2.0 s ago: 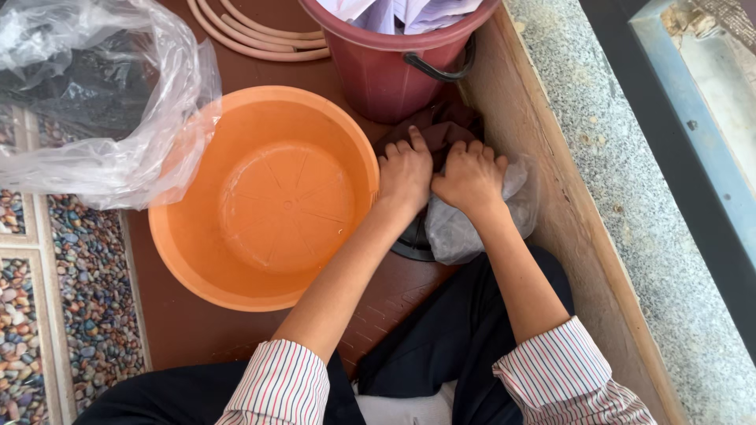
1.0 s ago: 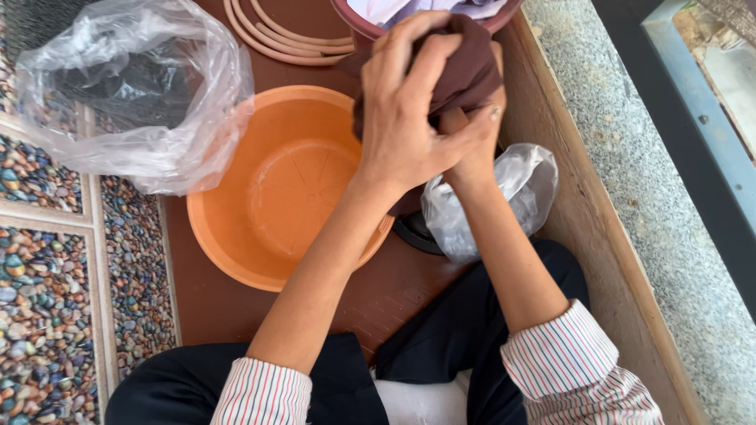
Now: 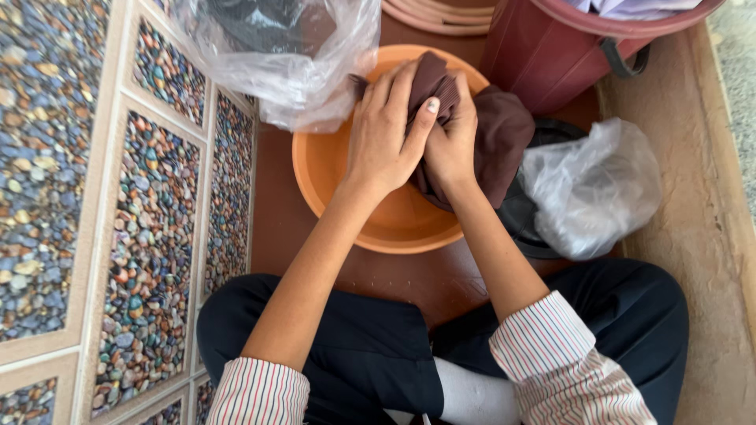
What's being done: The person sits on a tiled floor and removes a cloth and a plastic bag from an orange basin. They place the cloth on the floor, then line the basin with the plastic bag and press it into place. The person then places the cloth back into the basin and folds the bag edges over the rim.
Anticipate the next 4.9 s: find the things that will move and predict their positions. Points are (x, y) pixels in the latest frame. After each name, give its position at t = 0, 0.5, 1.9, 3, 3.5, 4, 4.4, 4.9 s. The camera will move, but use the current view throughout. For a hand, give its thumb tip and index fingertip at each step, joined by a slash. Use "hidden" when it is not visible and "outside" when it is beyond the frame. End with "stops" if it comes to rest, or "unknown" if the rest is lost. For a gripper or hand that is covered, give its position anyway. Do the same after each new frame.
dark brown cloth: (467, 128) (462, 146) (398, 171) (413, 155) (420, 157) (417, 178) (429, 180) (415, 161)
orange plastic basin: (390, 153) (390, 153) (390, 153) (390, 153) (410, 158) (403, 163) stops
left hand: (433, 101)/(418, 60) (385, 156)/(373, 151) (384, 134)/(388, 135) (383, 167)/(366, 157) (372, 179)/(351, 132) (368, 193)/(358, 142) (384, 183)/(356, 145) (392, 198)/(374, 153)
right hand: (422, 106)/(427, 85) (394, 211)/(407, 145) (390, 126)/(402, 86) (425, 157)/(432, 145) (407, 181)/(433, 143) (400, 192)/(394, 168) (420, 180)/(430, 166) (413, 153)/(426, 135)

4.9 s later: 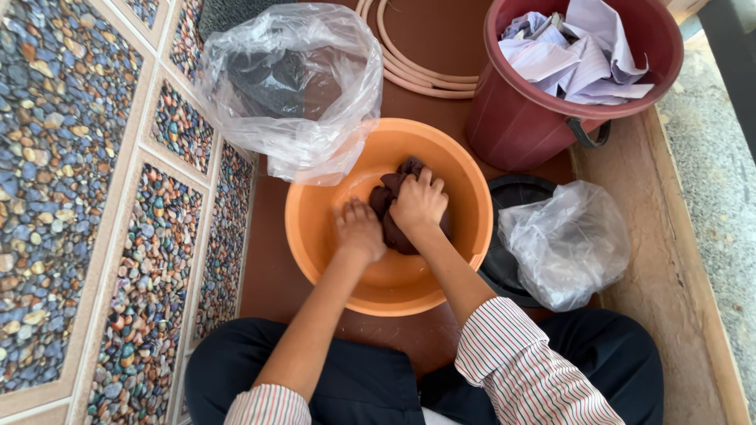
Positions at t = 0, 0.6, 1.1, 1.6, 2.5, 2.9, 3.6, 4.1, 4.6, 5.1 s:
dark brown cloth: (402, 209) (395, 212) (413, 198) (420, 193) (417, 218) (414, 200) (418, 218) (388, 205) (419, 204) (394, 214)
orange plastic basin: (389, 217) (399, 211) (396, 208) (402, 200) stops
left hand: (379, 242)/(363, 200) (372, 242)/(376, 231) (349, 214)/(343, 180) (346, 210)/(336, 176) (345, 216)/(334, 179) (343, 205)/(336, 178) (342, 217)/(333, 182) (338, 200)/(331, 181) (337, 205)/(328, 184) (338, 198)/(334, 197)
right hand: (399, 202)/(412, 186) (389, 201)/(380, 183) (391, 212)/(418, 173) (399, 204)/(426, 163) (422, 231)/(407, 203) (412, 198)/(414, 176) (427, 221)/(417, 205) (378, 210)/(374, 189) (434, 208)/(427, 189) (379, 224)/(370, 199)

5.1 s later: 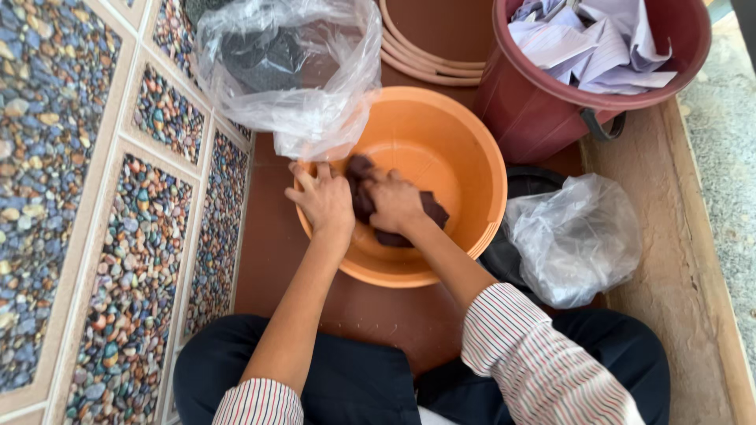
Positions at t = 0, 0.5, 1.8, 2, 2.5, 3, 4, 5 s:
dark brown cloth: (393, 205) (425, 163) (413, 219) (430, 118) (427, 207) (403, 167) (429, 209) (588, 212)
orange plastic basin: (400, 187) (401, 186) (401, 181) (403, 181) (402, 182) (402, 181) (401, 185) (401, 170)
left hand: (334, 187)/(330, 186) (334, 188)/(332, 183) (331, 181)/(325, 171) (334, 181)/(327, 169) (335, 188)/(325, 167) (333, 183)/(326, 169) (332, 187)/(325, 167) (329, 187)/(319, 165)
right hand: (378, 216)/(368, 189) (423, 177)/(418, 154) (406, 237)/(408, 216) (401, 168)/(398, 153) (423, 199)/(434, 187) (388, 192)/(395, 149) (422, 229)/(427, 210) (454, 249)/(431, 237)

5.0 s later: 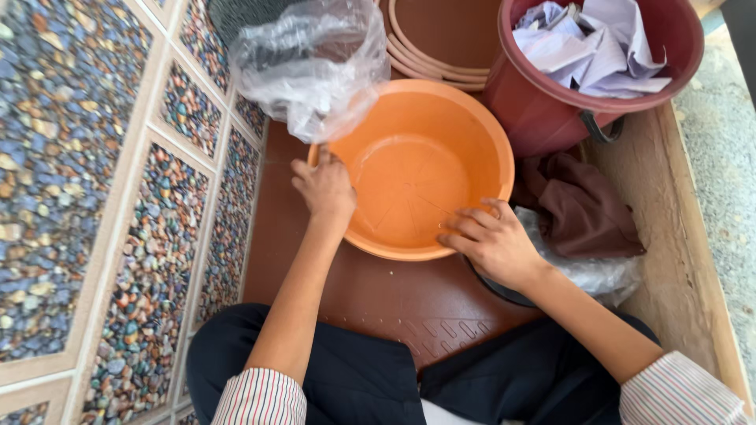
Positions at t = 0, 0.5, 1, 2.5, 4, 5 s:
orange plastic basin: (411, 170) (397, 141) (403, 123) (402, 150) (392, 199) (392, 199)
large clear plastic bag: (310, 68) (310, 68) (310, 68) (310, 68) (310, 68) (381, 19)
left hand: (342, 186)/(332, 165) (296, 80)/(299, 65) (414, 103)/(384, 37) (302, 88)/(299, 97) (300, 86)/(295, 103) (346, 47)/(344, 36)
right hand: (460, 245)/(439, 232) (475, 150)/(476, 131) (500, 129)/(491, 127) (502, 149)/(488, 145) (429, 209)/(438, 200) (398, 40)/(410, 39)

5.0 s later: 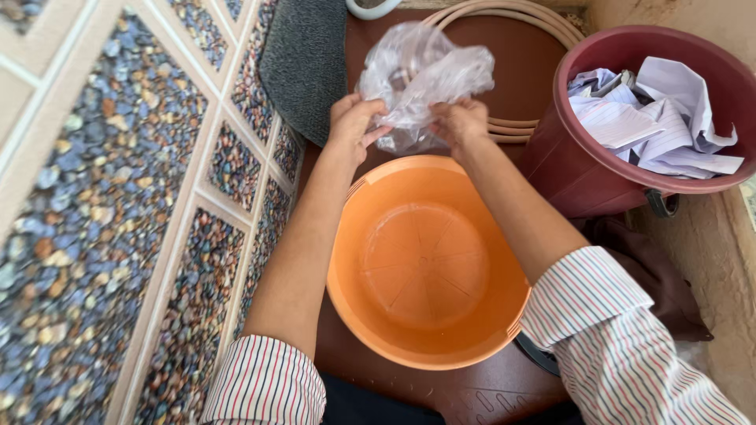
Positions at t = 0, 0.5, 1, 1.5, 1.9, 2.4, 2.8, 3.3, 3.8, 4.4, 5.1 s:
large clear plastic bag: (422, 85) (464, 133) (477, 343) outside (443, 377) (428, 295) (423, 270) (426, 278) (425, 269) (422, 266) (420, 263)
left hand: (383, 108)/(380, 96) (406, 119)/(380, 86) (372, 203)/(352, 186) (361, 276)/(355, 262) (349, 269)/(314, 262) (427, 215)/(430, 218) (407, 224)/(402, 224) (421, 312)/(412, 303) (402, 255)/(408, 224) (416, 273)/(419, 230) (398, 260)/(406, 238)
right hand: (434, 102)/(444, 100) (475, 124)/(488, 104) (464, 230)/(471, 202) (457, 313)/(460, 295) (503, 306)/(521, 280) (425, 202)/(412, 199) (457, 238)/(457, 242) (440, 211)/(441, 203) (424, 283)/(416, 259) (424, 268)/(423, 229) (425, 289)/(414, 274)

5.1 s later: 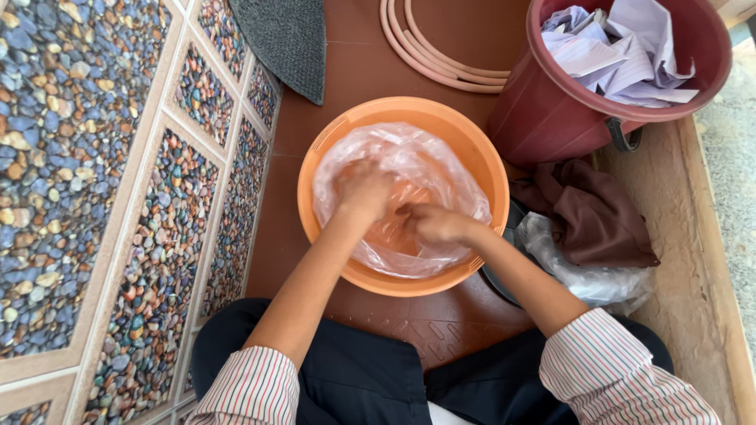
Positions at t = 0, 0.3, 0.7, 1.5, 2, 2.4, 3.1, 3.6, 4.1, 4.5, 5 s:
large clear plastic bag: (399, 199) (397, 203) (401, 201) (384, 203) stops
left hand: (379, 202)/(387, 181) (385, 208)/(386, 189) (389, 214)/(389, 187) (448, 208)/(448, 163) (483, 203)/(496, 144) (512, 183)/(530, 120) (553, 146)/(580, 79) (560, 130)/(585, 77) (566, 131)/(585, 80) (567, 133)/(586, 80) (569, 136)/(593, 74)
right hand: (405, 229)/(395, 216) (407, 217)/(400, 199) (427, 196)/(431, 163) (472, 220)/(469, 174) (509, 216)/(515, 162) (533, 198)/(550, 140) (581, 158)/(607, 99) (588, 138)/(610, 81) (588, 127)/(606, 67) (591, 124)/(601, 71) (601, 123)/(616, 60)

